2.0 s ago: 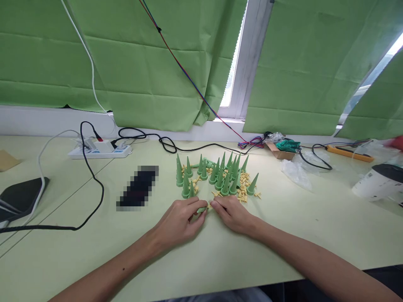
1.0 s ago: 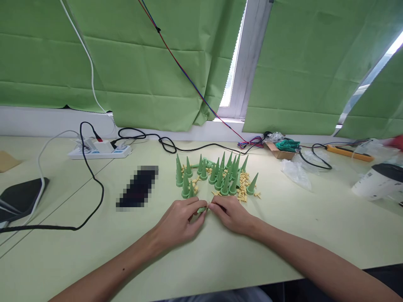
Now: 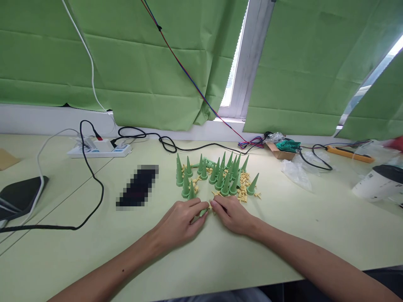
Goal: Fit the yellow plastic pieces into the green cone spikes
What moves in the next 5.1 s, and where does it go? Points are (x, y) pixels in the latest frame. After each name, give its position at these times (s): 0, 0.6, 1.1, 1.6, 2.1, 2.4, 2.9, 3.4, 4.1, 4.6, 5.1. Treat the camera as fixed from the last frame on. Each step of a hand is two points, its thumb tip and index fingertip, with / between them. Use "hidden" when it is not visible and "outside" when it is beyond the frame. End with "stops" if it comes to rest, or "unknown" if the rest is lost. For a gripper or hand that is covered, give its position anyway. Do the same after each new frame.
green cone spike: (203, 211) (210, 198) (213, 214) (212, 214) (209, 209) (211, 206) (209, 207) (207, 207) (210, 215) (214, 205) (211, 218)
small yellow plastic valve piece: (210, 206) (217, 196) (217, 203) (215, 203) (218, 202) (219, 201) (218, 204) (214, 206) (215, 207) (220, 196) (218, 205)
left hand: (205, 212)/(211, 211) (203, 203)/(205, 203) (210, 202)/(204, 218) (211, 206)/(207, 199) (201, 213)/(211, 202) (204, 210)/(207, 196) (210, 201)/(205, 215) (212, 209)/(208, 215) (206, 216)/(214, 211) (209, 202)/(203, 211) (212, 205)/(211, 216)
right hand: (212, 202)/(222, 213) (220, 192)/(224, 205) (221, 199)/(218, 210) (218, 200)/(221, 210) (218, 200)/(228, 212) (221, 198)/(225, 211) (219, 203)/(219, 212) (217, 204)/(221, 213) (216, 203)/(226, 214) (222, 196)/(225, 207) (220, 204)/(216, 212)

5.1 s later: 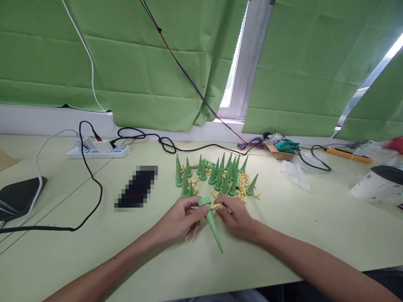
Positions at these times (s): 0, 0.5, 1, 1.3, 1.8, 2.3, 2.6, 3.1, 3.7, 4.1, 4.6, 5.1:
green cone spike: (210, 219) (204, 208) (206, 215) (208, 206) (205, 206) (205, 209) (205, 210) (205, 206) (207, 215) (209, 206) (210, 214) (206, 215)
left hand: (211, 206)/(210, 217) (210, 214)/(209, 205) (202, 214)/(213, 210) (203, 209)/(204, 201) (212, 204)/(203, 214) (211, 210)/(209, 216) (211, 213)/(211, 218) (210, 214)/(208, 217) (206, 217)/(214, 215) (204, 208)/(208, 197) (211, 204)/(209, 208) (211, 211)/(213, 206)
right hand: (219, 205)/(215, 213) (215, 206)/(218, 214) (215, 206)/(222, 219) (217, 202)/(221, 214) (215, 206)/(216, 214) (215, 208)/(220, 217) (215, 208)/(221, 217) (215, 207)/(222, 216) (213, 204)/(224, 218) (218, 198)/(222, 213) (220, 201)/(220, 212) (216, 207)/(217, 213)

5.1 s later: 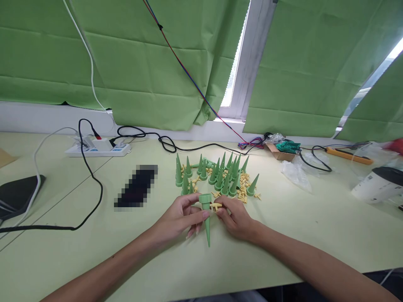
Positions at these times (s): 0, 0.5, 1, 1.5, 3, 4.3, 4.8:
green cone spike: (207, 215) (206, 206) (209, 213) (209, 213) (206, 209) (208, 212) (213, 209)
left hand: (212, 212)/(214, 206) (212, 215)/(206, 213) (203, 216)/(213, 214) (201, 212)/(213, 209) (211, 212)/(207, 216) (206, 215)/(214, 211) (205, 204)/(203, 215)
right hand: (217, 207)/(217, 213) (217, 209)/(222, 218) (217, 203)/(224, 222) (217, 200)/(222, 220) (215, 208)/(217, 216) (215, 203)/(224, 218) (222, 198)/(225, 214)

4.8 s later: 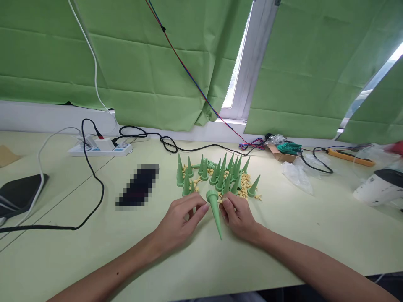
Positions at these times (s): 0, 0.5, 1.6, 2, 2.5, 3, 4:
green cone spike: (215, 210) (209, 220) (209, 218) (211, 215) (211, 207) (208, 213) (209, 214)
small yellow plastic valve piece: (221, 200) (219, 210) (216, 213) (218, 210) (220, 207) (217, 212) (214, 214)
left hand: (207, 205)/(205, 215) (214, 211)/(212, 217) (202, 214)/(216, 215) (201, 211)/(210, 210) (208, 199)/(202, 217) (214, 212)/(212, 220) (214, 221)/(207, 225)
right hand: (224, 199)/(226, 214) (220, 210)/(221, 220) (217, 207)/(226, 223) (219, 204)/(223, 221) (224, 204)/(224, 218) (220, 212)/(219, 221) (216, 211)/(224, 220)

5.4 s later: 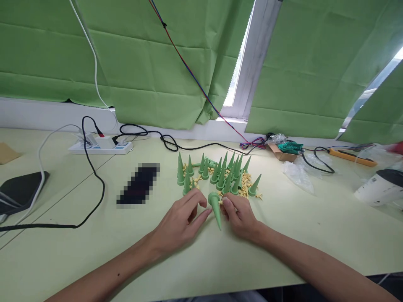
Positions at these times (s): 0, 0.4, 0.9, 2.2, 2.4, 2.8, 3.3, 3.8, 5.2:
green cone spike: (215, 207) (216, 221) (211, 221) (208, 217) (208, 215) (211, 217) (210, 220) (211, 208) (207, 210)
small yellow plastic valve piece: (222, 202) (221, 208) (220, 209) (218, 210) (218, 210) (220, 211) (216, 214) (219, 207) (216, 208)
left hand: (207, 209)/(205, 212) (214, 206)/(207, 228) (217, 217)/(219, 214) (217, 221)/(217, 215) (216, 222)/(212, 218) (213, 219)/(211, 224) (201, 217)/(212, 221) (207, 203)/(207, 201) (217, 214)/(213, 216)
right hand: (225, 200)/(228, 215) (226, 208)/(225, 219) (221, 212)/(222, 219) (220, 214)/(218, 219) (220, 214)/(219, 219) (219, 212)/(224, 221) (216, 209)/(224, 225) (222, 205)/(224, 221) (217, 210)/(217, 217)

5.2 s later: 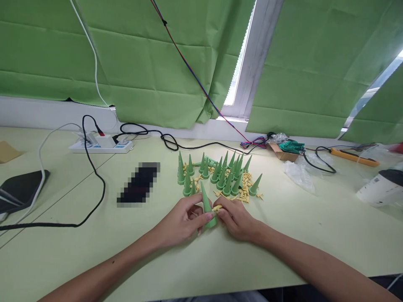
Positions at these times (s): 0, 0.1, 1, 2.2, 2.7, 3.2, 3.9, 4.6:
green cone spike: (208, 210) (208, 210) (208, 207) (213, 219) (212, 213) (215, 217) (211, 217) (210, 220)
left hand: (217, 214)/(213, 216) (217, 213)/(213, 216) (212, 212)/(211, 213) (207, 219)/(219, 216) (204, 212)/(212, 206) (210, 202)/(202, 224) (216, 214)/(214, 215) (218, 218)/(216, 214)
right hand: (217, 209)/(217, 216) (217, 209)/(217, 216) (217, 209)/(219, 216) (217, 207)/(227, 222) (219, 204)/(225, 219) (226, 206)/(224, 215) (222, 209)/(223, 217) (218, 211)/(220, 219)

